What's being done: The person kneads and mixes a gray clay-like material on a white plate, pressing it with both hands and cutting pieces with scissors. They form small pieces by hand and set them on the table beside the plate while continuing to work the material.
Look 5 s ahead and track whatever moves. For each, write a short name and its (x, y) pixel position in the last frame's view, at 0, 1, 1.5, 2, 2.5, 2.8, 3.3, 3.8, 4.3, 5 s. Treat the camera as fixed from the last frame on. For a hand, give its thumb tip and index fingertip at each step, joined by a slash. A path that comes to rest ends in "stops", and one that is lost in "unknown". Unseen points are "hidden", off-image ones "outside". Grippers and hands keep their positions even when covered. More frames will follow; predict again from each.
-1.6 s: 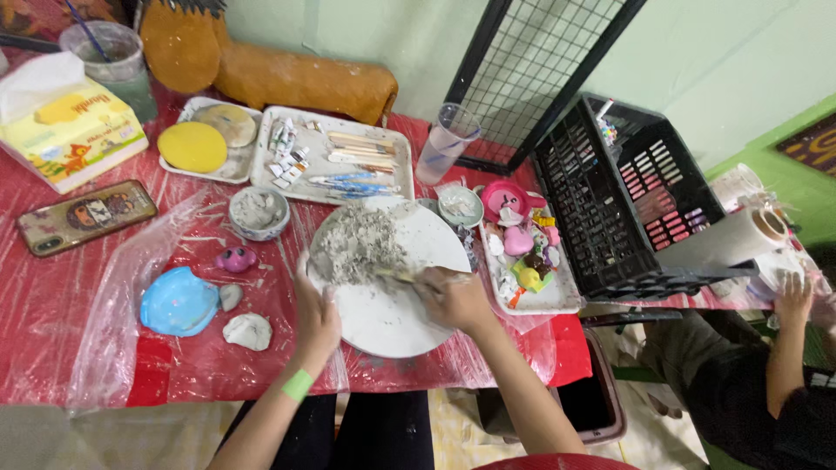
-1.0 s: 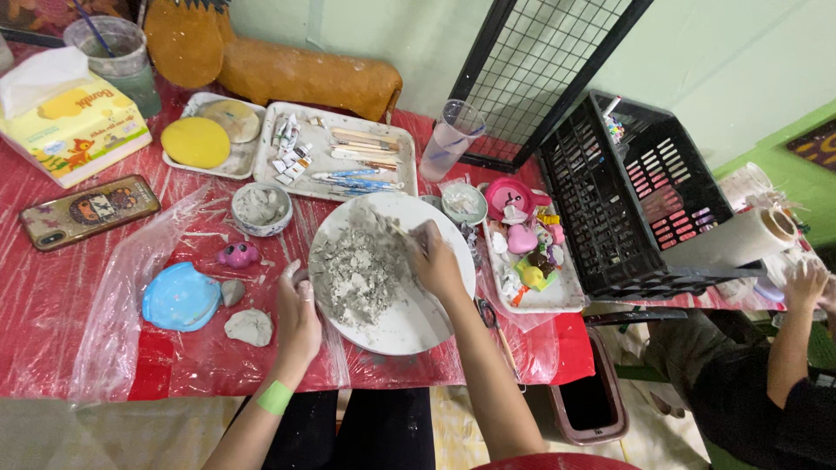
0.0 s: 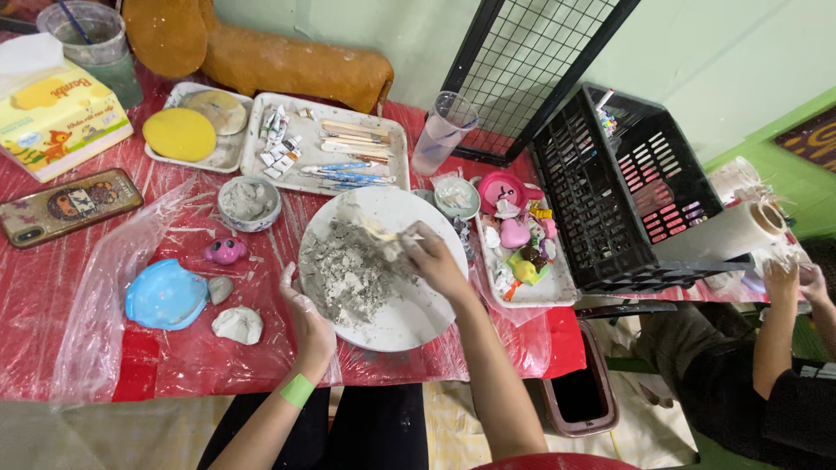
wooden sculpting knife: (383, 236) (416, 239) (373, 318) (408, 301) (374, 294) (382, 307) (434, 273) (431, 258) (426, 260) (421, 263)
crumbled gray clay: (350, 273) (354, 271) (357, 274) (353, 270) (353, 267) (352, 267) (352, 267) (363, 273) (361, 278) (370, 272)
left hand: (294, 292)/(291, 259) (303, 280)/(293, 257) (298, 281)/(289, 259) (304, 276)/(287, 256) (307, 274)/(285, 257) (316, 268)/(284, 255) (374, 296)/(290, 234) (373, 304)/(325, 212) (373, 301)/(327, 214) (378, 299)/(340, 218)
right hand: (405, 242)/(404, 243) (433, 262)/(435, 247) (397, 322)/(406, 316) (429, 305)/(438, 300) (395, 309)/(402, 305) (398, 312)/(411, 310) (450, 287)/(454, 287) (441, 277)/(447, 279) (431, 275)/(439, 279) (422, 280)/(430, 280)

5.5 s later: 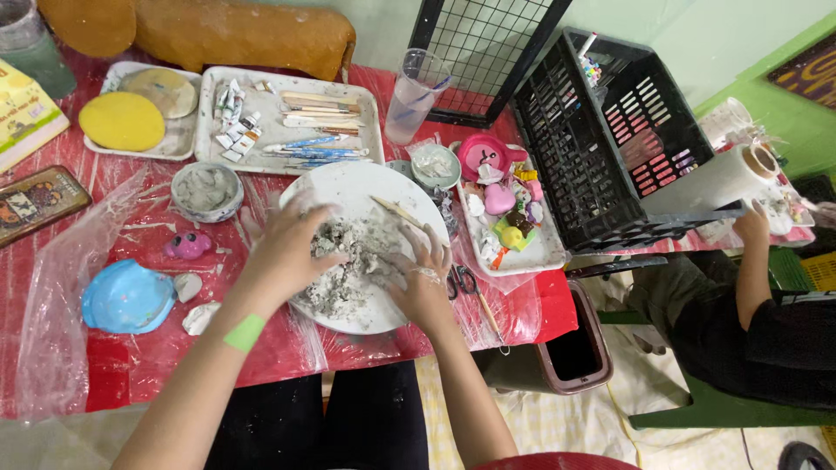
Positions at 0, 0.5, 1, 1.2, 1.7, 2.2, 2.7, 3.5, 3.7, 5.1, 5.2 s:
crumbled gray clay: (349, 262) (361, 253) (350, 249) (351, 246) (354, 245) (357, 246) (358, 243) (349, 241) stops
left hand: (344, 262)/(333, 212) (370, 283)/(374, 255) (350, 255)/(350, 231) (350, 249)/(348, 230) (356, 255)/(350, 222) (362, 261)/(361, 240) (363, 256)/(362, 238) (344, 247)/(331, 228) (340, 254)/(335, 224) (351, 254)/(343, 238) (348, 256)/(341, 237)
right hand: (386, 285)/(384, 259) (390, 278)/(391, 260) (369, 264)/(364, 238) (370, 262)/(364, 236) (379, 256)/(379, 229) (380, 257)/(378, 242) (379, 261)/(373, 239) (380, 252)/(393, 220) (378, 249)/(387, 221) (375, 256)/(387, 235) (377, 259)/(387, 234)

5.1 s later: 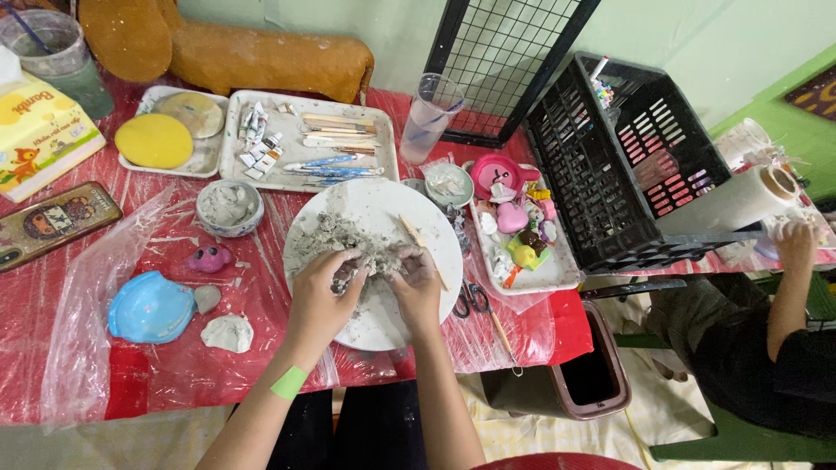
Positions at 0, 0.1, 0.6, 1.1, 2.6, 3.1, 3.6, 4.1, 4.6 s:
crumbled gray clay: (364, 256) (365, 256) (361, 259) (366, 256) (373, 261) (367, 269) (357, 271) (354, 261) (344, 267)
left hand: (364, 269)/(357, 253) (361, 271)/(355, 252) (362, 273)/(361, 256) (370, 272)/(373, 253) (363, 265)/(370, 249) (350, 271)/(356, 240) (329, 261)/(340, 256) (332, 251)/(337, 253) (304, 289)/(288, 281)
right hand: (388, 272)/(400, 251) (389, 275)/(400, 250) (378, 284)/(378, 261) (390, 274)/(387, 257) (397, 272)/(394, 243) (401, 266)/(400, 248) (386, 292)/(392, 276) (396, 279)/(390, 250) (403, 276)/(405, 262)

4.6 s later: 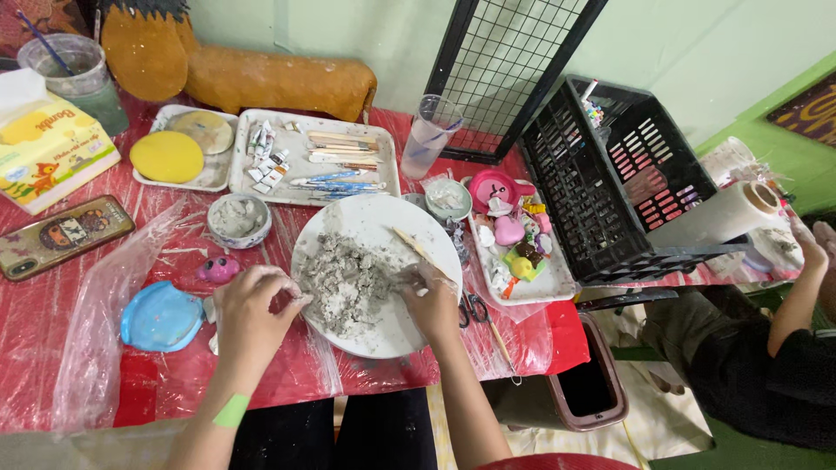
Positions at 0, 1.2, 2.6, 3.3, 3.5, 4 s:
crumbled gray clay: (346, 279) (360, 264) (366, 262) (352, 270) (343, 272) (338, 276)
white clay lump: (214, 343) (214, 343) (214, 343) (214, 343) (242, 341) (250, 347)
left hand: (307, 300)/(292, 292) (336, 298)/(333, 278) (367, 296)/(365, 275) (335, 323)/(320, 290) (263, 341)/(246, 330) (262, 354)/(241, 325)
right hand: (404, 288)/(406, 274) (377, 294)/(383, 269) (392, 290)/(389, 270) (391, 293)/(399, 268) (394, 296)/(396, 282) (400, 294)/(400, 279)

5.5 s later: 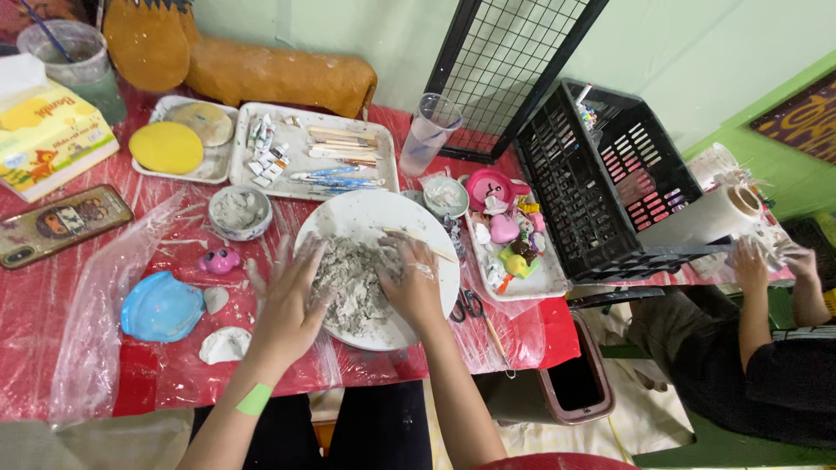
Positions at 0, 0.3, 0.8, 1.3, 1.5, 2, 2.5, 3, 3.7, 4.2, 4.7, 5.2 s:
crumbled gray clay: (351, 283) (370, 220) stops
white clay lump: (225, 345) (225, 345) (233, 344) (244, 319) (270, 329) (297, 347) (309, 348) (299, 347) (314, 300) (338, 250) (351, 249) (353, 246)
black-handled scissors: (466, 302) (466, 302) (466, 302) (466, 302) (466, 302) (466, 302) (466, 302) (463, 300) (479, 314) (381, 294) (369, 288) (366, 286)
left hand: (334, 291)/(321, 243) (297, 322)/(286, 284) (236, 347)/(224, 321) (242, 332)/(228, 301) (266, 333)/(264, 311) (305, 345)/(294, 316) (310, 348)/(308, 322) (294, 346)/(299, 322) (308, 295)/(310, 272) (329, 246)/(322, 233) (348, 248)/(334, 225) (351, 241)/(339, 229)
right hand: (381, 269)/(388, 245) (403, 255)/(409, 249) (429, 267)/(428, 248) (432, 261)/(433, 252) (438, 264)/(440, 246) (413, 293)/(427, 284) (461, 286)/(468, 272) (453, 309)/(467, 278) (459, 332)/(458, 312) (386, 301)/(350, 296) (353, 309)/(330, 303) (339, 298)/(330, 310)

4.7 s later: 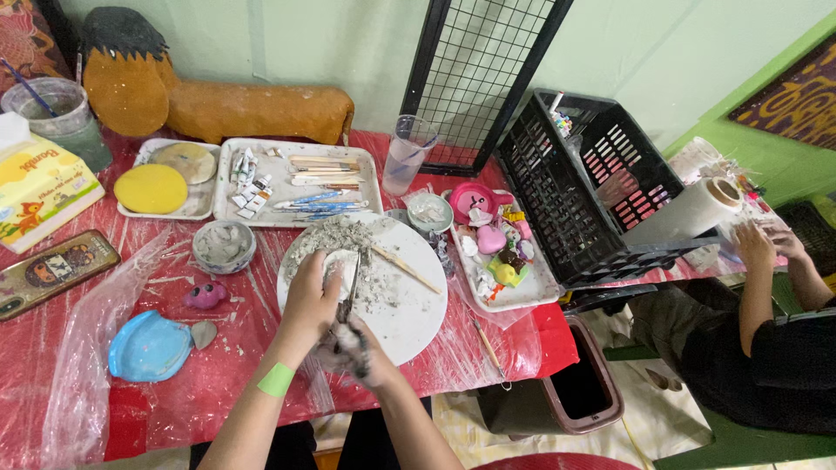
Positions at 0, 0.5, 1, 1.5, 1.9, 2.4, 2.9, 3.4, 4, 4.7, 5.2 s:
white clay lump: (340, 273) (341, 269) (346, 276) (339, 277) (352, 280) (361, 280) (354, 275) (359, 274) (353, 275) (353, 276) (345, 274)
black-handled scissors: (349, 311) (349, 309) (355, 311) (356, 313) (364, 320) (374, 313) (366, 311) stops
left hand: (339, 271)/(324, 250) (341, 265)/(329, 253) (336, 277)/(340, 255) (336, 276)/(329, 250) (355, 272)/(353, 240) (359, 278)/(350, 261) (351, 270)/(344, 253) (360, 269)/(356, 242) (353, 275)/(345, 258) (353, 275)/(345, 253) (340, 277)/(332, 258)
right hand: (345, 332)/(324, 329) (333, 322)/(325, 335) (342, 322)/(331, 322) (348, 325)/(331, 332) (356, 333)/(342, 331) (368, 323)/(344, 325) (364, 324)/(341, 318) (350, 324)/(345, 309) (351, 317)/(341, 315) (350, 330)/(346, 310) (342, 327)/(340, 307)

